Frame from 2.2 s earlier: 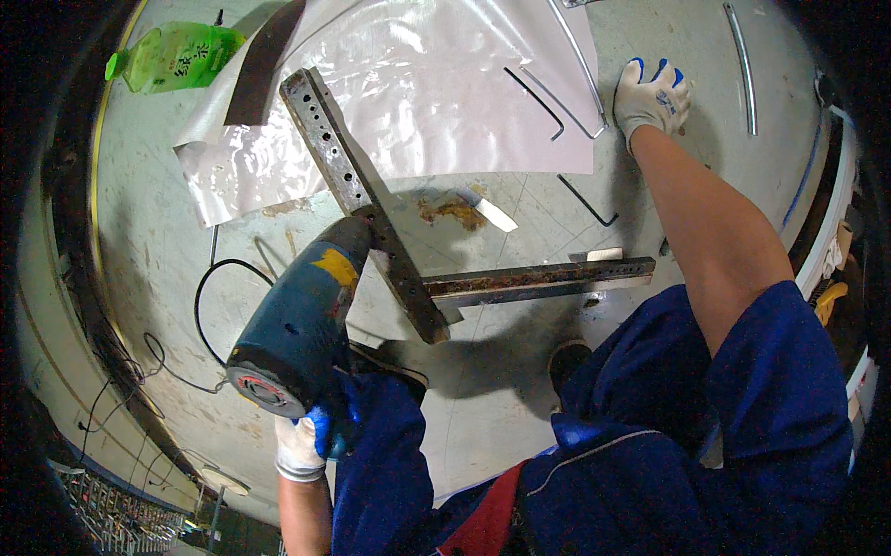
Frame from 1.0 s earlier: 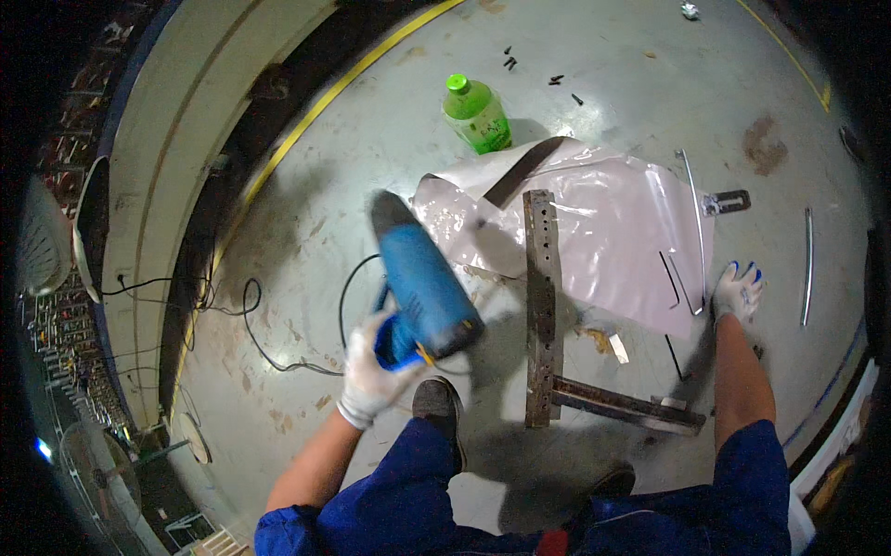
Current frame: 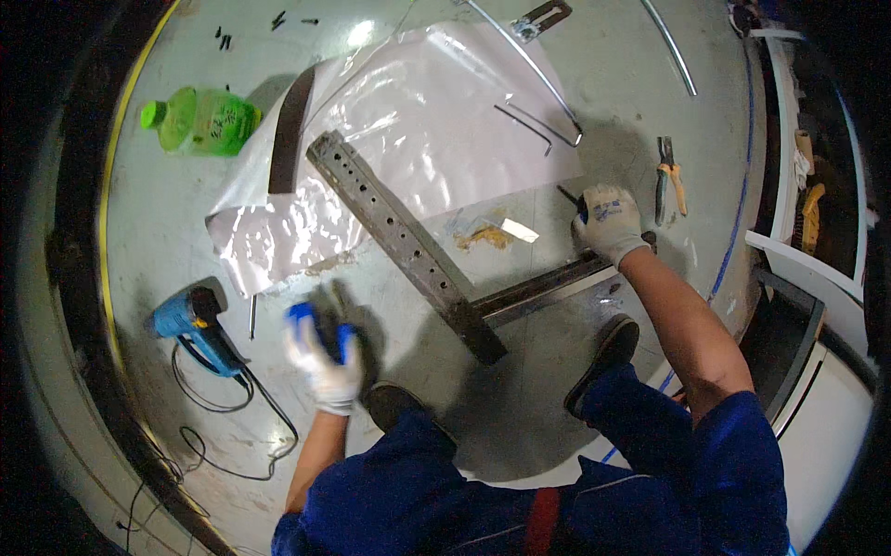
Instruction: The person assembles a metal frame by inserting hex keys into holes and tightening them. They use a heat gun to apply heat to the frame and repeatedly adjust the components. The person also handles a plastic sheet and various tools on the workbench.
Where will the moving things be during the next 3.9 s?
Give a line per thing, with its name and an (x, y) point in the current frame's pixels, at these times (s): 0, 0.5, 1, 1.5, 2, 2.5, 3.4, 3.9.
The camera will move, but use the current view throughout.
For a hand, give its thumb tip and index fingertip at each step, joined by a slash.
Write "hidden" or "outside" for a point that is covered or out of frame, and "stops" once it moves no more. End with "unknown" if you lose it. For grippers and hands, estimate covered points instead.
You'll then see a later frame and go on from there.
silver hex key: (544, 125) (544, 125) (544, 125) (546, 155) (426, 249) (427, 248) (415, 251) hidden
black hex key: (569, 196) (480, 229) (578, 214) stops
left hand: (345, 336)/(303, 314) (426, 338)/(415, 311) (426, 338)/(417, 312) (430, 335)/(421, 310) (432, 332)/(422, 307) (432, 330)/(423, 308) (438, 334)/(455, 305) (436, 333)/(457, 306)
right hand: (580, 211)/(586, 195) (511, 249)/(512, 229) (556, 148)/(568, 135) (551, 178)/(554, 163) (459, 253)/(469, 239) (459, 250)/(461, 234) (426, 235)/(433, 226) (426, 275)/(430, 270)

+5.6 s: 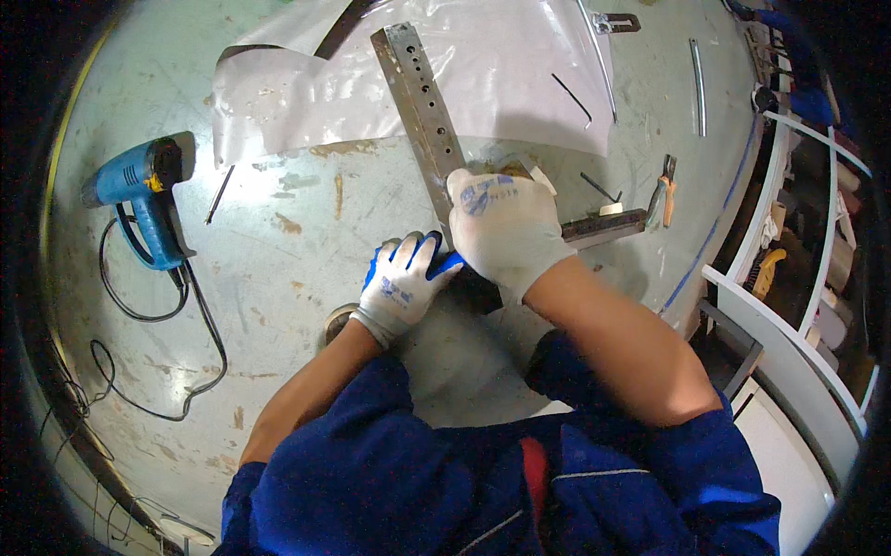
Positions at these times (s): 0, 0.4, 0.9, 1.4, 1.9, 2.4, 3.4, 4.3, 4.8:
perforated metal tube: (439, 164) (436, 164) (448, 168) (439, 168) (438, 167) (438, 167) (440, 169) (449, 194) (441, 149)
rusty metal tube: (585, 231) (585, 231) (585, 231) (585, 231) (585, 231) (585, 231) (585, 231) (585, 231) (607, 181)
right hand: (463, 208)/(465, 200) (459, 178)/(462, 174) (498, 174)/(508, 164) (482, 171)/(489, 163) (475, 164)/(487, 156) (470, 157)/(475, 150) (478, 163)/(486, 158) (456, 155)/(455, 148) (466, 211)/(462, 199)

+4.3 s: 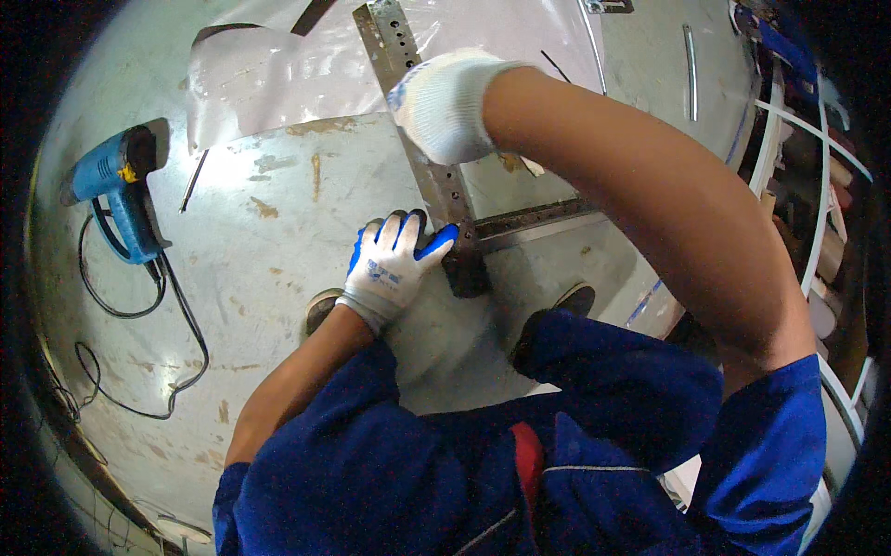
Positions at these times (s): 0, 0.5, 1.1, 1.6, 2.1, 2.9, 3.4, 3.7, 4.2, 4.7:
perforated metal tube: (432, 174) (423, 128) (429, 169) (431, 175) (428, 178) (426, 175) (419, 174) (429, 177) stops
rusty metal tube: (543, 220) (598, 159) (589, 172) stops
silver hex key: hidden hidden hidden hidden (455, 207) hidden hidden (472, 196) (465, 200) (461, 198)
left hand: (421, 260)/(451, 234) (423, 257)/(451, 236) (453, 316)/(482, 304) (469, 273)/(484, 274) (467, 283)/(485, 278) (471, 293)/(485, 281) (464, 290)/(484, 281) (473, 303)/(483, 296) stops
right hand: (440, 133)/(439, 126) (450, 191)/(445, 179) (452, 219)/(455, 215) (477, 219)/(483, 217) (488, 229)/(487, 226) (457, 222)/(456, 221) (478, 220)/(479, 212) (499, 218)/(501, 208) (493, 208)/(501, 202) (481, 203)/(493, 203)

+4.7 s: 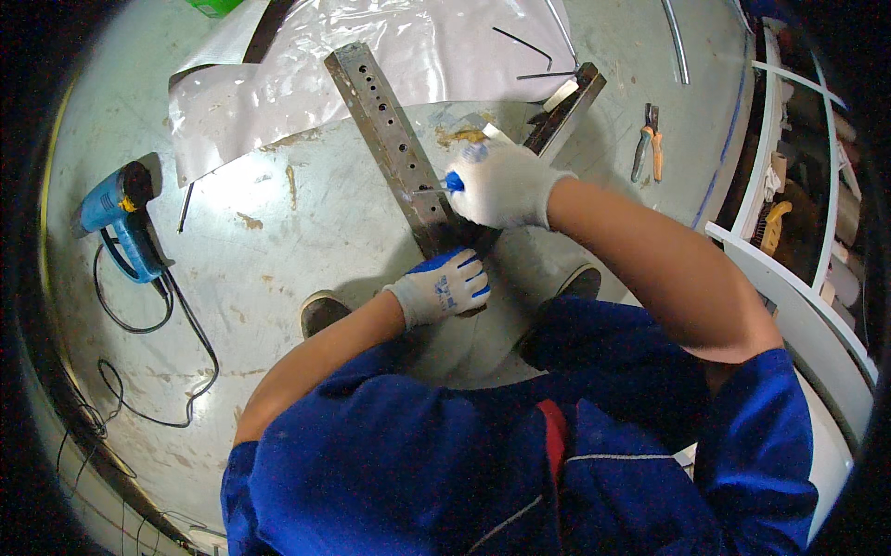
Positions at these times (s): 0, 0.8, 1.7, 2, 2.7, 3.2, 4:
silver hex key: (433, 189) hidden (499, 78) (436, 0) outside (242, 22) hidden
right hand: (453, 192)/(468, 191) (410, 215)/(415, 218) (537, 97)/(522, 89) outside/(461, 14) (316, 11)/(314, 25) (272, 33)/(278, 45) outside

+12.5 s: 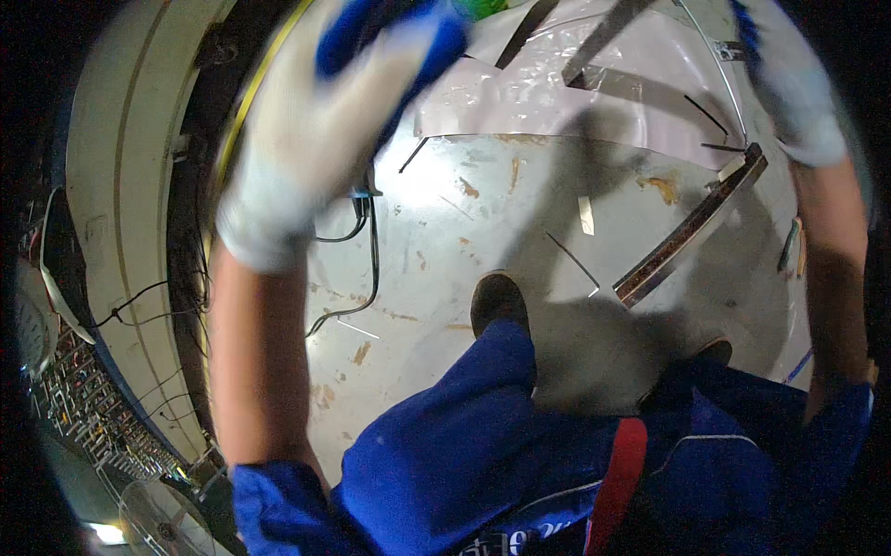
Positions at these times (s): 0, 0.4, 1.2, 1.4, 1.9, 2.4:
perforated metal tube: hidden (708, 83) (629, 179) (618, 193) (638, 187) (638, 187)
small thin metal pin: (358, 329) (343, 334) (460, 322) (507, 317) (649, 296) (685, 209)
left hand: (428, 47)/(432, 11) (357, 334)/(355, 344) (334, 344)/(327, 339) (382, 279)/(376, 259) (623, 301)/(646, 283) (592, 262)/(608, 225)

